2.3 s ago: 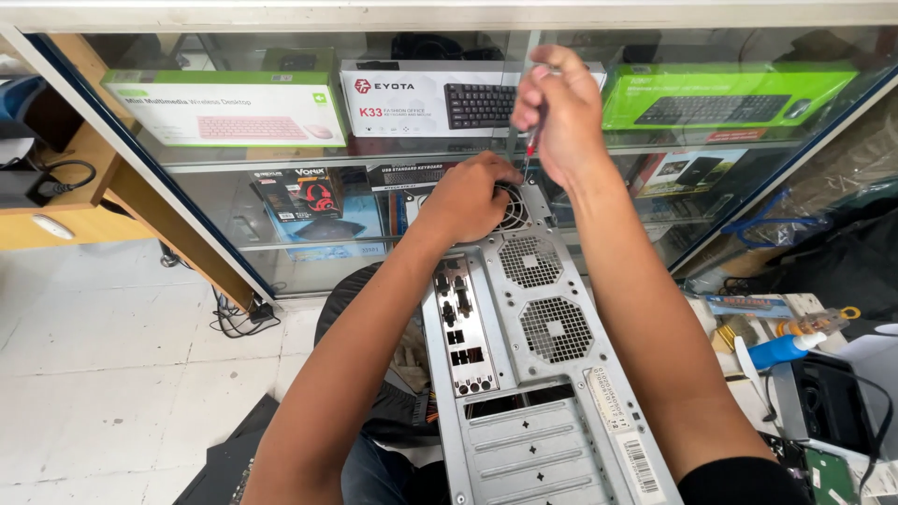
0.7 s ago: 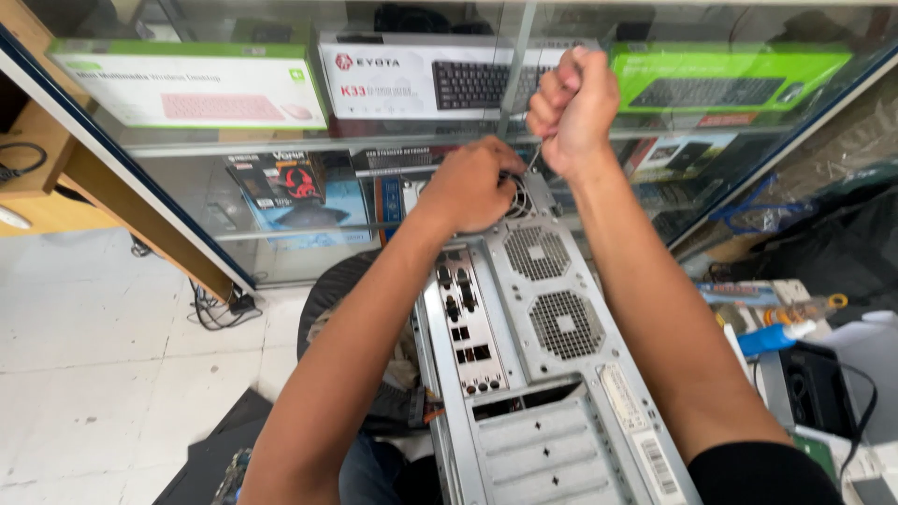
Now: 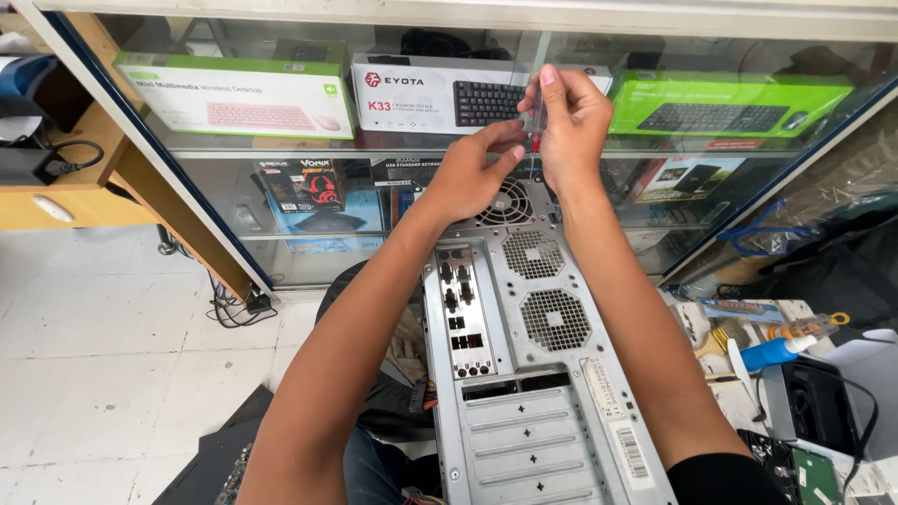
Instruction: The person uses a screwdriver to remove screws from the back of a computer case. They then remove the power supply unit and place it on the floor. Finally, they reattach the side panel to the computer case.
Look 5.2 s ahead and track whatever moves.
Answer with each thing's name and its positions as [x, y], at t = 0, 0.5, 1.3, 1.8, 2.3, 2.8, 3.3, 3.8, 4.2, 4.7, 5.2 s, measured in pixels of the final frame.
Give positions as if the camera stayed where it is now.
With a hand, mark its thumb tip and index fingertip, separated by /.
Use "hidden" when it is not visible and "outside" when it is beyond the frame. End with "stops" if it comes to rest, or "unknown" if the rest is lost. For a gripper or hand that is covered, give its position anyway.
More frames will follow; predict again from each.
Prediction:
screwdriver with clear and red handle: [536, 129] [541, 127] [536, 125] [537, 125] [531, 126] [546, 121] [551, 122] [557, 109] [553, 117] [541, 121] [551, 137]
left hand: [521, 152]/[524, 122] [547, 141]/[532, 132] [537, 144]/[521, 141] [536, 168]/[551, 153] [524, 172]/[526, 164] [543, 144]/[563, 109] [558, 137]/[559, 115] [558, 146]/[539, 113] [558, 148]/[541, 114] [556, 149]/[532, 109] [551, 179]/[540, 132]
right hand: [544, 69]/[533, 87] [553, 83]/[547, 85] [540, 86]/[555, 76] [535, 89]/[545, 68] [537, 92]/[537, 69] [563, 90]/[545, 79] [545, 94]/[553, 74] [541, 106]/[579, 124] [553, 133]/[543, 121] [533, 109]/[552, 120] [556, 128]/[555, 126]

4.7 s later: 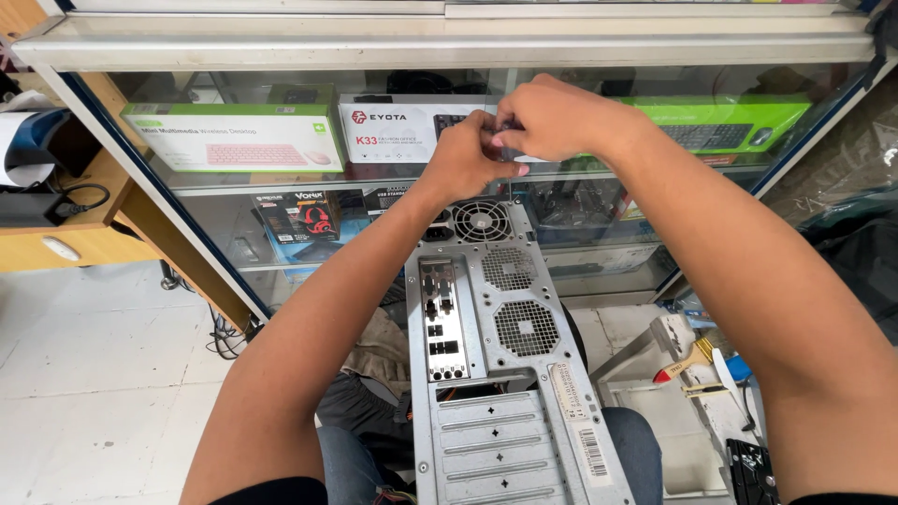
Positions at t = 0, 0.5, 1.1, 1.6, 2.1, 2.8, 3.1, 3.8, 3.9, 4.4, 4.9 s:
screwdriver with clear and red handle: [507, 147] [515, 161] [534, 156] [702, 193] [714, 354] [751, 411] [770, 450] [726, 329] [688, 262] [424, 160] [423, 155]
left hand: [523, 172]/[500, 137] [521, 199]/[509, 157] [518, 209]/[519, 178] [558, 211]/[556, 191] [656, 335]/[667, 332] [635, 369]/[685, 344] [582, 309]/[612, 274] [513, 254]/[521, 224] [476, 238]/[489, 211] [392, 197]/[386, 163] [421, 181]/[419, 163]
right hand: [496, 137]/[515, 146] [518, 153]/[519, 152] [538, 153]/[533, 153] [717, 190]/[720, 167] [664, 336]/[675, 320] [730, 395]/[729, 388] [757, 448]/[759, 444] [715, 327]/[712, 313] [669, 258]/[673, 257] [406, 149]/[404, 130] [405, 142]/[406, 126]

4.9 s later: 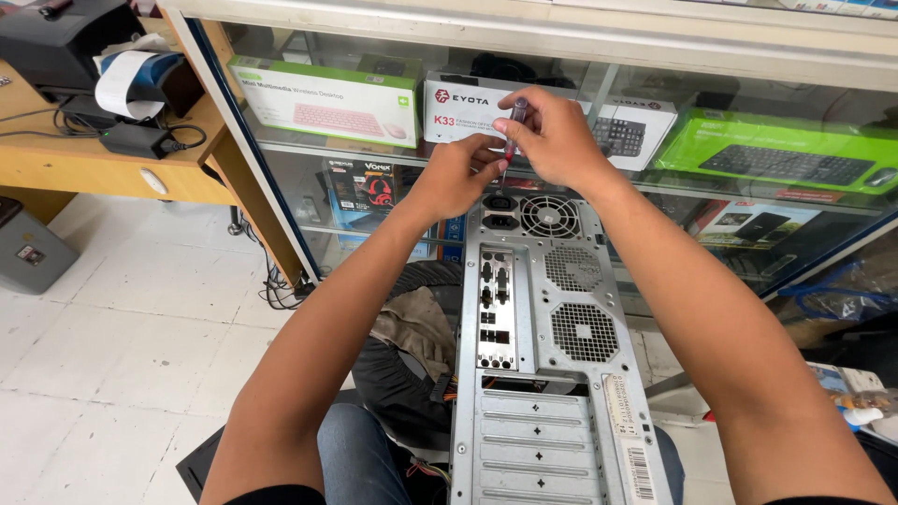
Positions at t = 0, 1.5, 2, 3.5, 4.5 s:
screwdriver with clear and red handle: [511, 140] [502, 161] [506, 146] [512, 138] [513, 136]
left hand: [503, 167]/[503, 149] [512, 172]/[507, 178] [515, 171]/[510, 160] [521, 162]/[525, 146] [524, 160]/[511, 145]
right hand: [497, 125]/[500, 109] [496, 92]/[512, 118] [492, 109]/[505, 98] [514, 118]/[505, 96] [501, 117]/[507, 98]

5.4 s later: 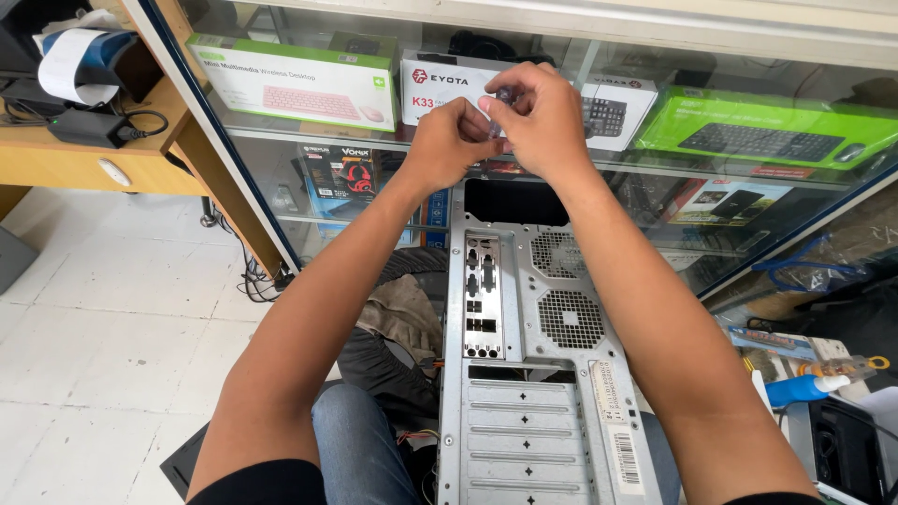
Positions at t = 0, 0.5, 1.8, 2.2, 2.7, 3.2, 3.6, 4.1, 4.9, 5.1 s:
screwdriver with clear and red handle: [498, 121] [499, 123] [561, 114] [713, 134] [873, 332] [782, 422] outside [814, 502] [714, 434] [597, 374]
grey metal computer case: [536, 345] [536, 345] [541, 346] [554, 366] [554, 366] [554, 366] [554, 366] [554, 366] [483, 358] [443, 350]
left hand: [511, 147]/[483, 134] [510, 151]/[484, 137] [521, 198]/[517, 156] [647, 212]/[637, 202] [783, 317]/[772, 285] [710, 390]/[759, 363] [603, 381]/[601, 336] [503, 460]/[516, 369] [402, 376]/[409, 340] [350, 374]/[370, 358]
right hand: [484, 102]/[487, 92] [480, 108]/[485, 97] [562, 57]/[555, 55] [766, 66]/[748, 67] [818, 306]/[808, 301] [733, 390]/[737, 387] outside [795, 492]/[797, 488] [692, 417]/[696, 417] [574, 366]/[578, 362]

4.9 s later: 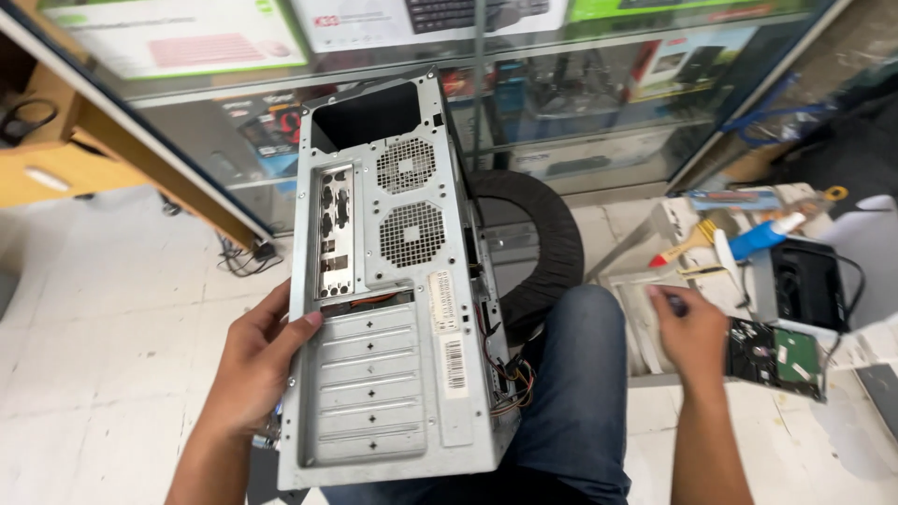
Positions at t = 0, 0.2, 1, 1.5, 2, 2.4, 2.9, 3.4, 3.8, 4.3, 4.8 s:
screwdriver with clear and red handle: [675, 303] [549, 271] hidden hidden [505, 172] [616, 178] [702, 174] [642, 189] hidden hidden hidden
grey metal computer case: [400, 281] [362, 281] [360, 287] [361, 285] [365, 285] [370, 279] [372, 278] [360, 288] [361, 293] [349, 286] [357, 293]
grey power supply unit with cables: hidden [417, 177] [409, 185] [416, 189] [438, 184] [523, 170] [581, 150] [532, 152] [486, 148] [470, 186] [600, 129]
left hand: [316, 315]/[326, 279] [270, 324]/[293, 304] [275, 324]/[271, 288] [278, 324]/[273, 285] [274, 323]/[266, 286] [280, 318]/[276, 282] [274, 317]/[289, 287] [259, 322]/[288, 288] [250, 319]/[297, 287] [226, 334]/[301, 301] [253, 333]/[277, 316]
right hand: [651, 291]/[658, 291] [523, 268]/[530, 263] [410, 226]/[410, 190] [409, 227]/[414, 153] [451, 195]/[482, 129] [554, 166]/[586, 129] [649, 162]/[663, 113] [598, 179]/[596, 131] [561, 156]/[540, 126] [538, 195]/[508, 174] [713, 152]/[686, 76]

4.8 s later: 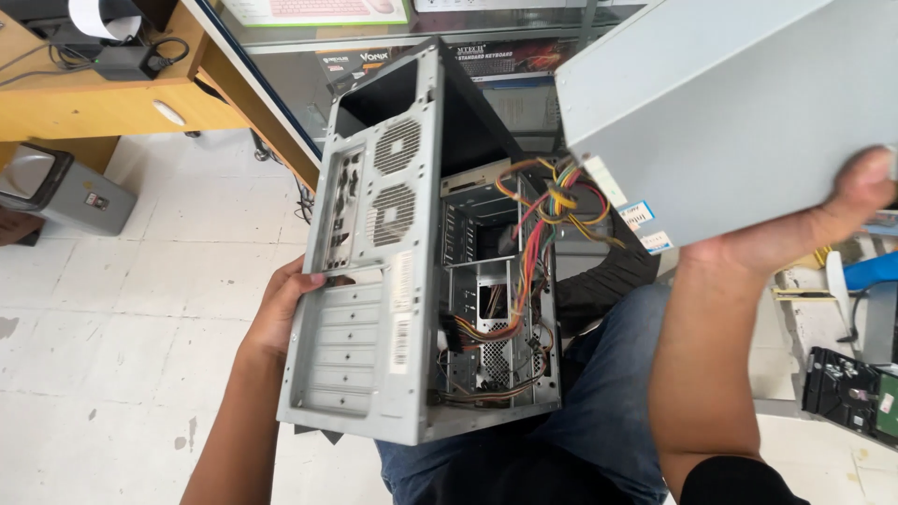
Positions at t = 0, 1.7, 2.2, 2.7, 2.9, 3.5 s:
grey metal computer case: [421, 260] [435, 273] [506, 257] [519, 362] stops
grey power supply unit with cables: [730, 119] hidden hidden outside [475, 139] [351, 249]
left hand: [322, 281]/[344, 268] [341, 252]/[351, 250] [439, 247]/[426, 207] [394, 252]/[373, 197] [270, 253]/[385, 213] [255, 325]/[264, 205]

